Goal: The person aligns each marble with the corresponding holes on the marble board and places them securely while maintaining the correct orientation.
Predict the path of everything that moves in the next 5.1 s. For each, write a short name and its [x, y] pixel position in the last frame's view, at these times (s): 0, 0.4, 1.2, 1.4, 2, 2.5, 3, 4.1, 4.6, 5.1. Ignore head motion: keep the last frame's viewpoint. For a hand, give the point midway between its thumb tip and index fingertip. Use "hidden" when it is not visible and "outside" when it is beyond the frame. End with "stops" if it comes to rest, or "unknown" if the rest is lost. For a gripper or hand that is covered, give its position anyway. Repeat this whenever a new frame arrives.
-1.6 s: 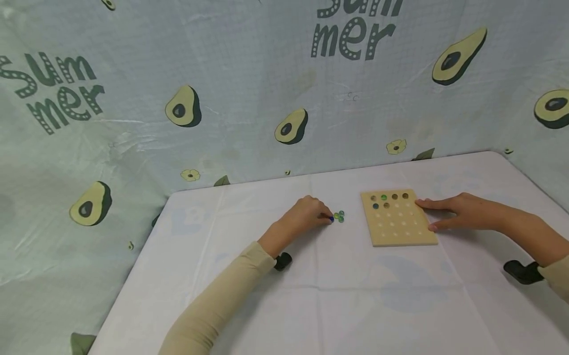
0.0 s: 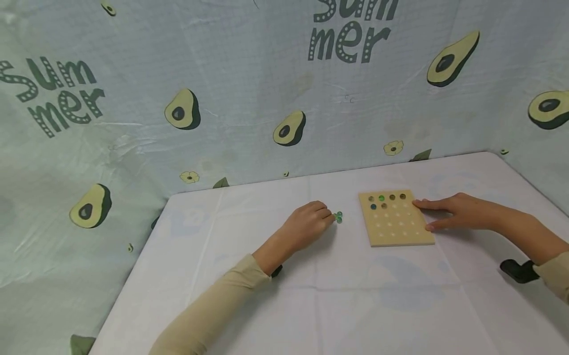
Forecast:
dark blue marble: hidden hidden [383, 229] [386, 228] [392, 222] [391, 208] [393, 199] [393, 198] [393, 198] [395, 204]
left hand: [325, 218] [353, 228] [379, 230] [381, 229] [389, 224] [388, 210] [389, 202] [388, 200] [389, 200] [392, 204]

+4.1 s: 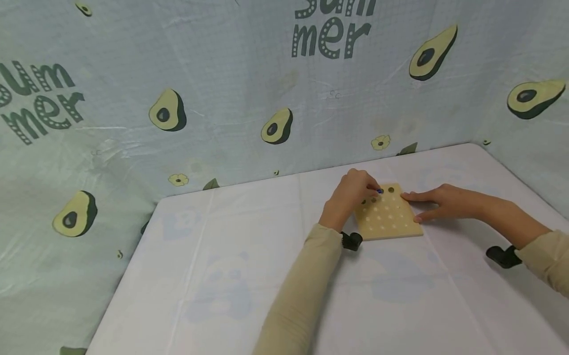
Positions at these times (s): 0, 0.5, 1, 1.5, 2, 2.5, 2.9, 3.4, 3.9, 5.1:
left hand: [376, 193] [377, 194] [380, 197] [376, 196] [336, 201] [317, 208] [320, 211] [321, 214] [322, 214] [319, 206]

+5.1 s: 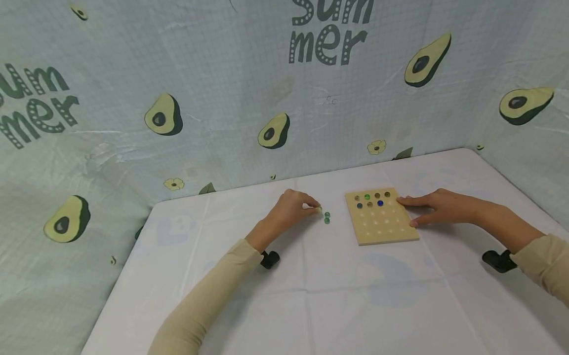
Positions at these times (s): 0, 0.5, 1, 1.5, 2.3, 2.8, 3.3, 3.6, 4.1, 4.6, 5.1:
yellow-green glass marble: [319, 209] [325, 204] [335, 202] [339, 202] [340, 203] [342, 204] [346, 204] [350, 204] [356, 201] [357, 199] [370, 196]
left hand: [316, 210] [321, 205] [332, 203] [335, 203] [336, 205] [338, 206] [342, 206] [347, 205] [353, 204] [353, 202] [365, 199]

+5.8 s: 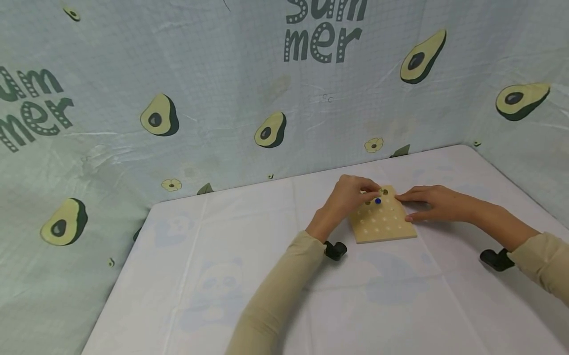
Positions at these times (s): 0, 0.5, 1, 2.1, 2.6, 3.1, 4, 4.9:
left hand: [377, 193] [383, 193] [385, 192] [384, 200] [372, 191] [329, 195] [324, 216] [325, 212]

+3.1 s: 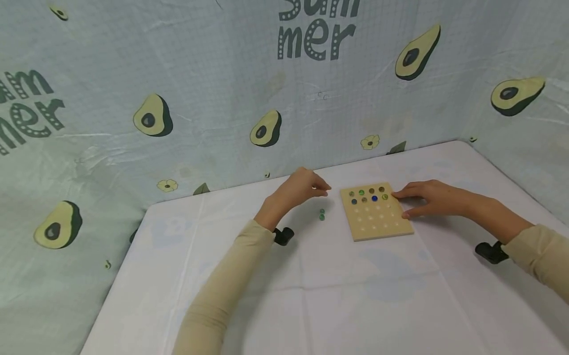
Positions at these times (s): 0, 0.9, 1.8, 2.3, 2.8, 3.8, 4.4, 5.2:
green glass marble: [322, 211] [322, 211] [324, 209] [327, 204] [331, 206] [338, 207] [343, 208] [347, 205]
left hand: [325, 194] [320, 214] [322, 211] [324, 205] [328, 208] [336, 209] [341, 210] [346, 206]

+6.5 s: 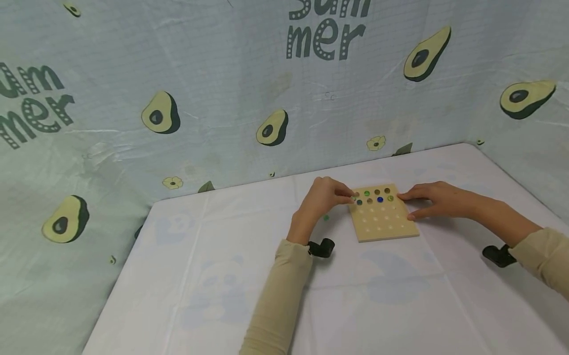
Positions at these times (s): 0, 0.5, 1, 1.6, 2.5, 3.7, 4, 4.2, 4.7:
green glass marble: [354, 198] [361, 208] stops
green glass marble: [326, 218] [326, 218] [326, 218] [326, 218] [327, 218] [343, 207] [348, 203] [351, 204] [356, 204]
left hand: [351, 199] [357, 209] [359, 210] [326, 210] [325, 219] [340, 209] [345, 205] [348, 205] [352, 206]

